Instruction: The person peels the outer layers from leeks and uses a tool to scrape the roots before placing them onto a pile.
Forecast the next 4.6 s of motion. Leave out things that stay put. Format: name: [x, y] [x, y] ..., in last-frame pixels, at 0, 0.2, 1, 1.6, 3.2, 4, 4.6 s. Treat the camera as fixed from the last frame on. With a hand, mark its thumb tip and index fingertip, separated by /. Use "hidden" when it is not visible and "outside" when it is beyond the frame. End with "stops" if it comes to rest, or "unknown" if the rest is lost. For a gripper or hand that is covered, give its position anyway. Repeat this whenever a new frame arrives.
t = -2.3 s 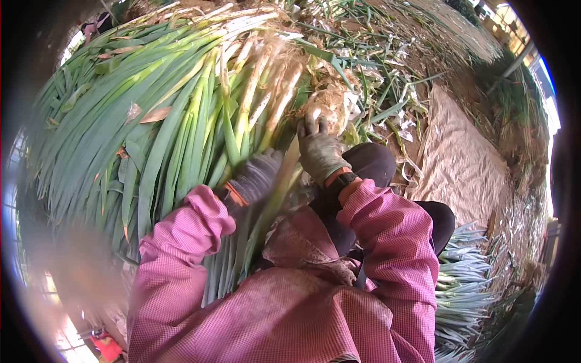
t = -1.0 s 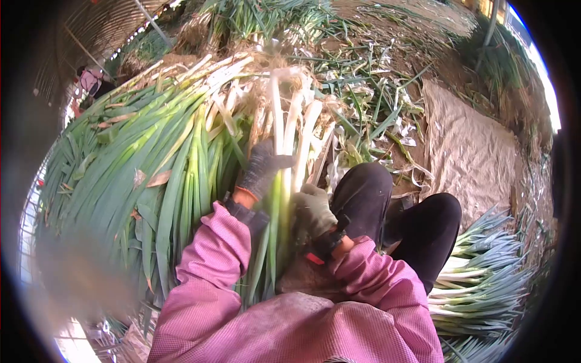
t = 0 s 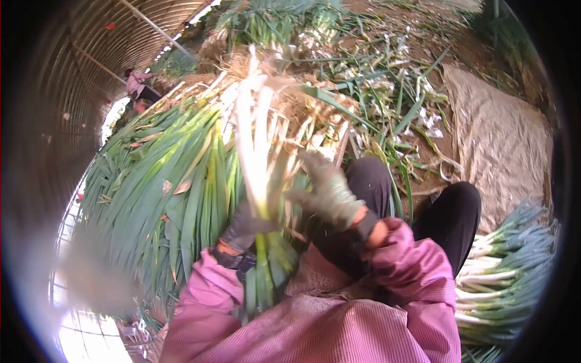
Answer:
bunch of peeled leeks: [261, 209] [244, 191] [331, 178] [319, 179] [307, 163] [329, 170] [304, 168]
left hand: [278, 224]/[279, 204] [258, 227]/[272, 193] [333, 209]/[331, 196] [320, 221]/[321, 195] [308, 195]/[304, 167] [333, 199]/[330, 187] [308, 200]/[308, 180]
right hand: [290, 190]/[302, 157] [320, 133]/[333, 78] [370, 97]/[374, 85] [389, 114]/[391, 82] [337, 189]/[319, 166] [353, 119]/[352, 94] [404, 120]/[407, 99]

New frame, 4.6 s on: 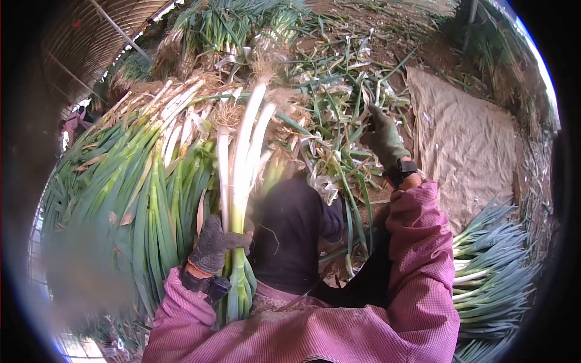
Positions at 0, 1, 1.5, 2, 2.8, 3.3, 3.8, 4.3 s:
bunch of peeled leeks: [237, 218] [196, 277] [221, 278] [500, 208] [436, 342] [449, 343] hidden hidden
left hand: [250, 239]/[250, 214] [230, 254]/[247, 239] [266, 215]/[286, 197] [235, 273]/[244, 262] [248, 265]/[253, 255] [243, 265]/[241, 255] [249, 286]/[247, 277] [278, 274]/[293, 272]
right hand: [361, 136]/[366, 113] [286, 215]/[266, 200] [268, 199]/[234, 191] [549, 181]/[551, 160] [423, 323]/[418, 326] [432, 326]/[437, 327] [331, 276]/[333, 274] [305, 291]/[303, 282]

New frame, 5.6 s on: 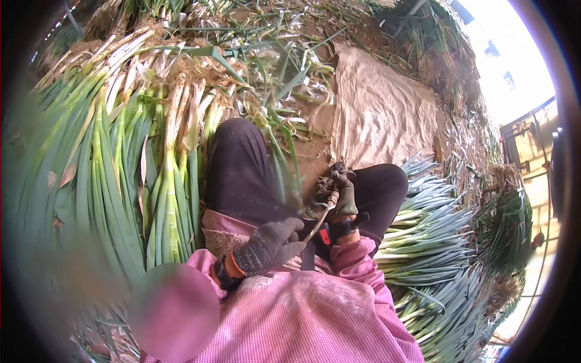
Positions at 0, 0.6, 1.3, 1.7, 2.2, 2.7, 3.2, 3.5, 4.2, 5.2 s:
thin metal peeling tool: [334, 195] [189, 210] [195, 218] [191, 206] [182, 184] [167, 166] [184, 196] [184, 200] [184, 179] [180, 180]
thick leek: [170, 165] [149, 173] [166, 153] [167, 150] [172, 177] [170, 189] [162, 164] [163, 142] [154, 141] [161, 229]
left hand: [301, 247]/[301, 226] [174, 188]/[158, 181] [166, 164]/[154, 164] [170, 173]/[157, 165] [176, 204]/[166, 198] [184, 219]/[173, 210] [155, 185]/[151, 183] [156, 156]/[148, 159] [165, 162]/[151, 155] [177, 261]/[178, 244]
right hand: [334, 172]/[332, 177] [183, 241]/[184, 231] [188, 255]/[187, 239] [184, 239]/[183, 222] [173, 221]/[173, 207] [162, 199]/[166, 188] [180, 237]/[182, 220] [187, 242]/[188, 224] [187, 215]/[183, 203] [179, 219]/[179, 206]

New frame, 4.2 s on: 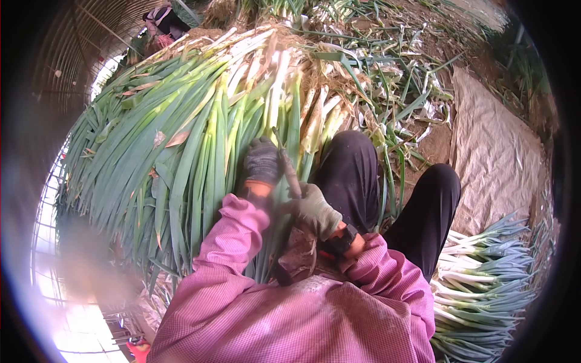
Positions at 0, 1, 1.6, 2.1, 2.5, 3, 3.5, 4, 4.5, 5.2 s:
thin metal peeling tool: [290, 174] [287, 175] [317, 193] [307, 215] [298, 210] [307, 176] [311, 136] [319, 132] [317, 130] [320, 140]
thick leek: [271, 132] [251, 212] [312, 177] stops
leek: hidden hidden [296, 172] [296, 172] [289, 155] [291, 168] [296, 159] [301, 153] [303, 150] [306, 155]
left hand: [277, 154]/[265, 144] [256, 244]/[264, 229] [303, 199]/[302, 195] [291, 195]/[284, 189] [288, 166]/[277, 168] [289, 180]/[284, 176] [286, 190]/[283, 175] [288, 190]/[285, 180] [288, 193]/[284, 190] [283, 201]/[278, 196]
right hand: [283, 207]/[284, 195] [274, 208]/[279, 197] [293, 220]/[299, 210] [290, 248]/[291, 233] [282, 245]/[283, 230] [289, 207]/[291, 198] [293, 159]/[300, 154] [297, 157]/[298, 149] [296, 159]/[303, 152] [292, 163]/[297, 161]

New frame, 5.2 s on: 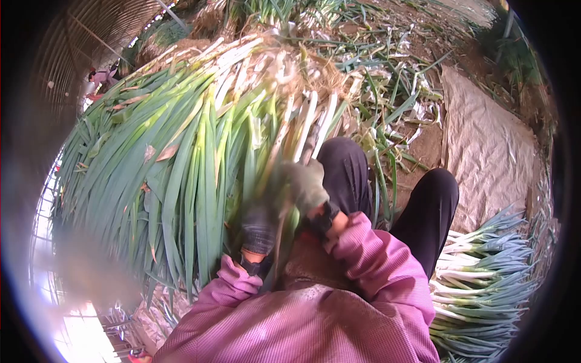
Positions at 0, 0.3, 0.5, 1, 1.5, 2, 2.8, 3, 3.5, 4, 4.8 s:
thin metal peeling tool: [309, 148] [259, 221] [266, 224] [280, 209] [288, 193] [281, 180] [295, 184] [305, 187] [301, 185] [301, 176] [298, 180]
leek: [294, 165] [290, 182] [290, 182] [290, 182] [290, 182] [290, 182] [290, 182] hidden hidden hidden hidden
slender leek: [271, 162] [271, 162] [271, 162] [266, 164] [269, 173] [256, 202] [269, 192] [288, 187] [289, 166] stops
handful of stripped leek leaves: hidden hidden hidden hidden hidden hidden hidden hidden [268, 143] [267, 141] [240, 131]
left hand: [274, 211]/[270, 206] [256, 225]/[248, 218] [258, 221]/[250, 214] [265, 172]/[257, 163] [259, 204]/[257, 194] [245, 244]/[243, 226] [254, 234]/[255, 224] [273, 220]/[271, 211] [276, 166]/[253, 150] [281, 159]/[263, 147] [238, 152]/[229, 128]
right hand: [282, 173]/[286, 171] [247, 255]/[252, 241] [250, 257]/[258, 247] [262, 243]/[270, 234] [274, 227]/[280, 214] [268, 211]/[273, 205] [273, 213]/[279, 207] [278, 216]/[288, 210] [276, 214]/[285, 208] [279, 208]/[287, 204] [282, 203]/[286, 202]

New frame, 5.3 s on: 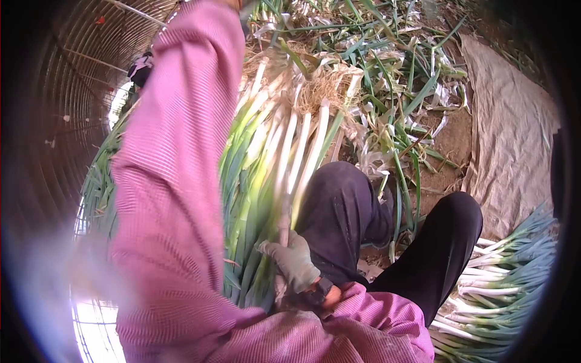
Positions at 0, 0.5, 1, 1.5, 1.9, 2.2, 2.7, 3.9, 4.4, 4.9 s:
thin metal peeling tool: [284, 222] [254, 243] [257, 244] [248, 269] [247, 274] [251, 263] [257, 239] [252, 233] [262, 221] [269, 239]
long leek: hidden hidden hidden [249, 204] [248, 202] [250, 202] [254, 228] [245, 263] [243, 271] [170, 188]
left hand: outside [220, 206]/[210, 193] [217, 161]/[211, 153] [255, 233]/[241, 226] [247, 217]/[242, 212] [251, 218]/[242, 207] [262, 251]/[250, 234] [239, 274]/[248, 269] [237, 283]/[248, 285] [172, 199]/[190, 196]
right hand: [263, 244]/[272, 239] [245, 276]/[251, 260] [248, 274]/[255, 265] [239, 293]/[244, 288] [239, 299]/[248, 298] [242, 289]/[253, 286] [246, 269]/[252, 263] [243, 260]/[252, 248] [246, 247]/[257, 235] [246, 267]/[252, 256]

